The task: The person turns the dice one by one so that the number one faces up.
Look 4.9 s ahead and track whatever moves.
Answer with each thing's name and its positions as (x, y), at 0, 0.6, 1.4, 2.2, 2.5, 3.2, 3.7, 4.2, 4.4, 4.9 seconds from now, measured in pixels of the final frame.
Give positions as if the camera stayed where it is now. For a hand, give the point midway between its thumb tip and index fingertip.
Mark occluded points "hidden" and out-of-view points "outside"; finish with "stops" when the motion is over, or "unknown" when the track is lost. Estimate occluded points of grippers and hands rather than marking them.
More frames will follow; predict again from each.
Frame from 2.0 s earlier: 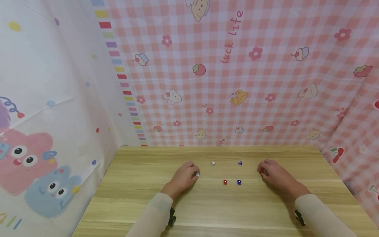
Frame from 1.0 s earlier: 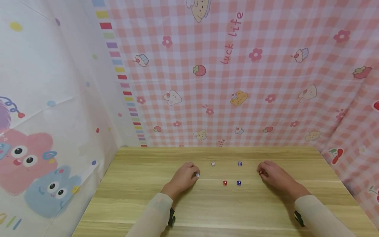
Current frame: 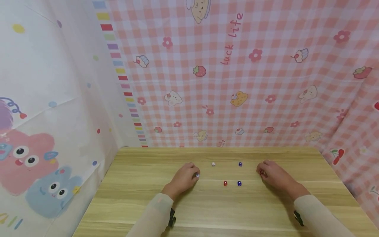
red die: (262, 172) (262, 172) (261, 172) (259, 174) (255, 178) (252, 183) stops
right hand: (255, 171) (256, 171) (255, 171) (253, 174) (250, 177) (246, 181) (246, 182) (245, 180) (245, 174) (238, 160)

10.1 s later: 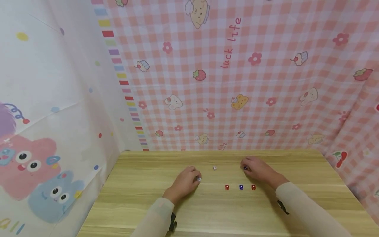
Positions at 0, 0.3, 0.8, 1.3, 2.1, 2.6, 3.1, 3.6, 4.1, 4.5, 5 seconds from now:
blue die: (246, 168) (246, 167) (248, 167) (248, 168) (248, 168) (248, 169) (249, 170) (257, 174) (263, 183) (265, 186) (265, 186)
right hand: (240, 167) (240, 167) (242, 167) (243, 168) (242, 168) (242, 168) (244, 169) (251, 173) (256, 183) stops

